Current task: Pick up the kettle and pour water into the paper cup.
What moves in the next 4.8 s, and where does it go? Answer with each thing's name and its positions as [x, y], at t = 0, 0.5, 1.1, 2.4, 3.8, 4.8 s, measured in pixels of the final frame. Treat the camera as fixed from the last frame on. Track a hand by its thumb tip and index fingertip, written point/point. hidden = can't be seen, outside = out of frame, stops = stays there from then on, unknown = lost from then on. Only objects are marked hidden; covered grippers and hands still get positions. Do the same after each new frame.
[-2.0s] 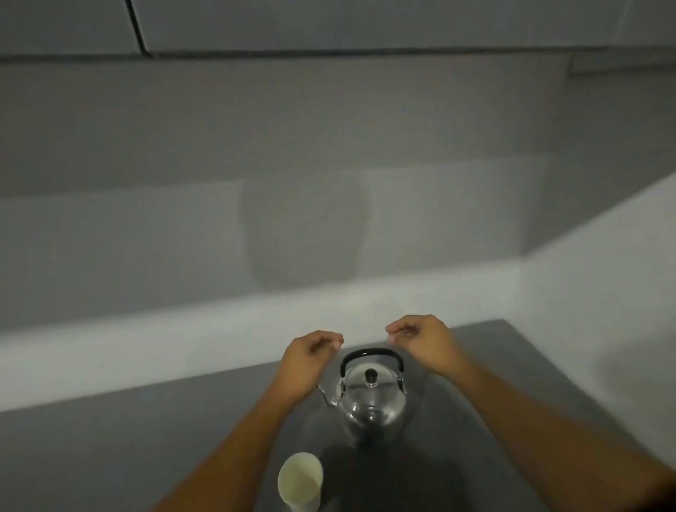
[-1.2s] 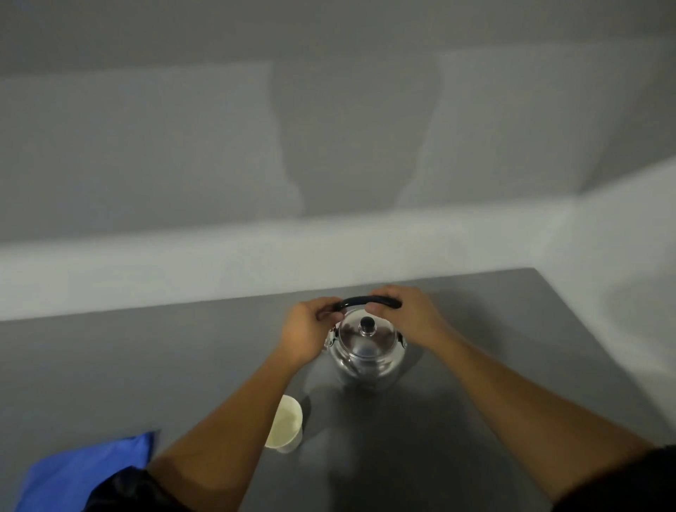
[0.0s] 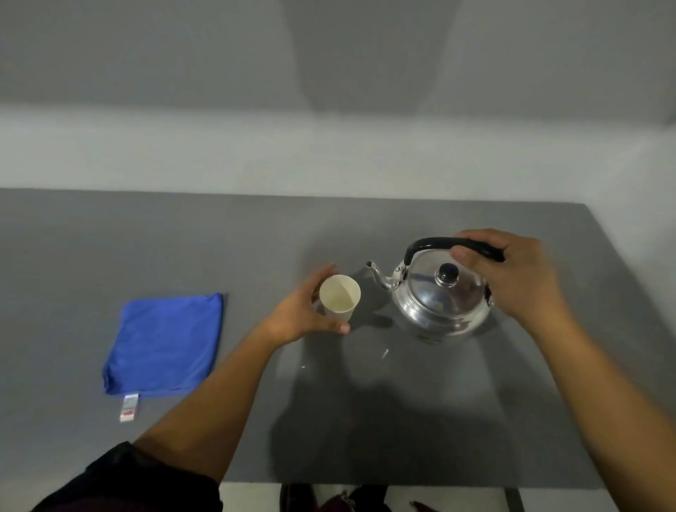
silver kettle with black handle: [441, 297] [428, 310] [431, 301] [434, 289] [436, 285] [424, 307]
left hand: [344, 334]/[334, 272] [348, 323]/[336, 286] [349, 321]/[336, 285] [348, 321]/[335, 286] stops
right hand: [452, 249]/[454, 241] [420, 272]/[419, 261] [392, 258]/[389, 251] [386, 252]/[381, 252] [386, 250]/[384, 249] [411, 272]/[409, 261]

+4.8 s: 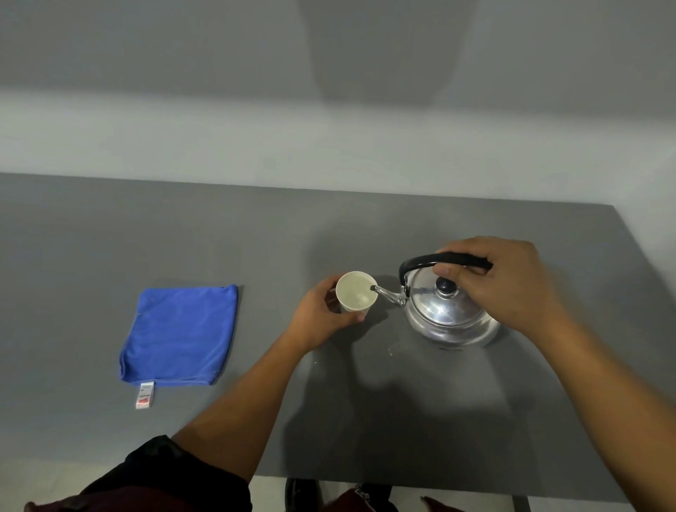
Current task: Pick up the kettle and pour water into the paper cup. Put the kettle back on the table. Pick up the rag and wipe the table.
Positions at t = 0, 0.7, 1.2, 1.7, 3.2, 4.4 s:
silver kettle with black handle: [451, 306] [453, 274] [438, 246] [434, 242] stops
left hand: [361, 321]/[350, 282] [421, 252]/[424, 222] [421, 217]/[429, 206] [422, 208]/[424, 201] [201, 328]/[206, 320] [146, 341]/[161, 318]
right hand: [436, 269]/[435, 258] [459, 236]/[469, 228] [465, 211]/[459, 204] [462, 204]/[454, 194] [264, 318]/[264, 320] [214, 336]/[211, 318]

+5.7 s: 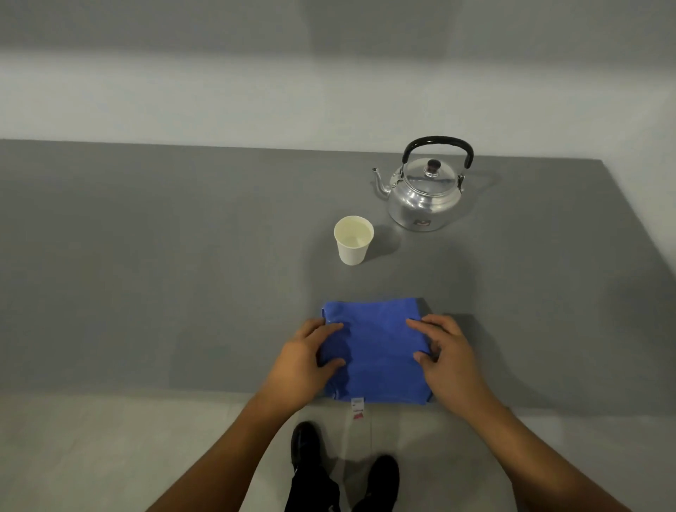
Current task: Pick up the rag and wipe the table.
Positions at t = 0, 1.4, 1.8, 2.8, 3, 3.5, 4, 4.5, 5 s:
folded blue rag with tag: [376, 350] [411, 344] [380, 323] [418, 306] [394, 307] [375, 354] [357, 373] [322, 347] [284, 313]
left hand: [341, 357]/[342, 322] [301, 356]/[285, 316] [301, 356]/[286, 317] [302, 356]/[286, 317] [303, 355]/[287, 317] [338, 348]/[336, 318] [392, 384]/[387, 345] [361, 348]/[350, 310] [318, 307]/[303, 277]
right hand: [418, 356]/[408, 324] [385, 360]/[381, 323] [345, 329]/[351, 296] [388, 312]/[392, 281] [360, 311]/[367, 280] [397, 328]/[394, 300] [422, 320]/[419, 294] [400, 324]/[410, 292] [400, 323]/[410, 291]

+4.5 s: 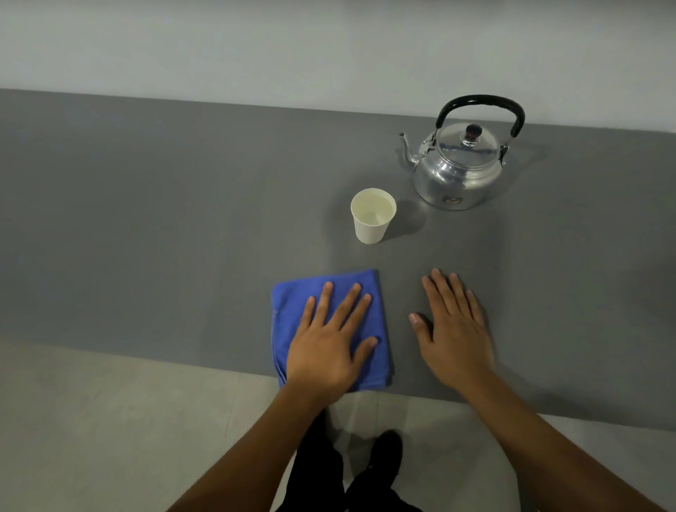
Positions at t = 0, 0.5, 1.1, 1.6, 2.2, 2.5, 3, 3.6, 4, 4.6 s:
folded blue rag with tag: [330, 333] [291, 293] [280, 279] [264, 313] [270, 299] [271, 241] [259, 244] [254, 251] [308, 213] [298, 204]
left hand: [372, 337]/[363, 294] [328, 288]/[313, 254] [317, 275]/[308, 240] [297, 326]/[303, 283] [301, 317]/[311, 276] [304, 242]/[303, 212] [290, 254]/[293, 221] [279, 268]/[293, 236] [334, 219]/[348, 195] [323, 207]/[331, 182]
right hand: [417, 313]/[432, 278] [418, 312]/[431, 277] [391, 299]/[404, 262] [370, 291]/[388, 257] stops

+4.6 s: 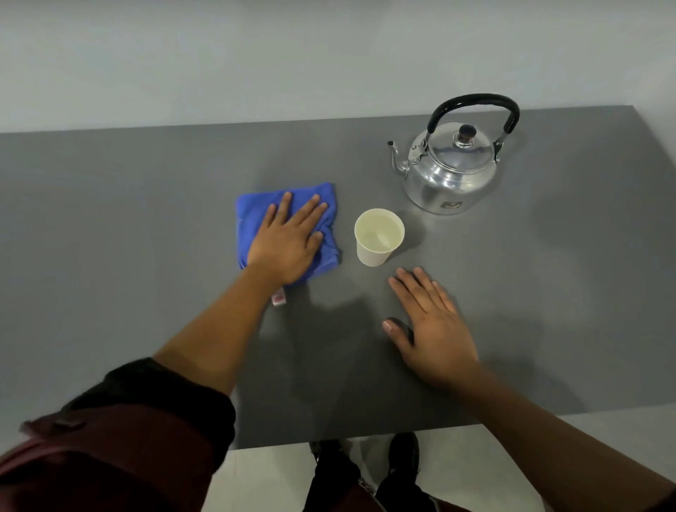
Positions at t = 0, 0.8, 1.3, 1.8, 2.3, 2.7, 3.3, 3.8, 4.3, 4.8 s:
folded blue rag with tag: [287, 233] [386, 339] [399, 339] [455, 265] [482, 267] [474, 339] [426, 348] [424, 354] [429, 353] [379, 353]
left hand: [317, 233]/[319, 203] [436, 346]/[424, 299] [337, 325]/[325, 289] [342, 326]/[328, 289] [343, 325]/[329, 288] [342, 325]/[327, 290] [342, 327]/[328, 291] [372, 336]/[349, 324] [391, 334]/[375, 327] [331, 334]/[326, 314]
right hand: [389, 316]/[396, 275] [423, 309]/[420, 278] [362, 347]/[364, 304] [425, 267]/[425, 236] [450, 266]/[453, 236] [443, 354]/[430, 313] [382, 361]/[379, 313] [463, 326]/[476, 296] [454, 328]/[468, 335] [415, 330]/[400, 308]

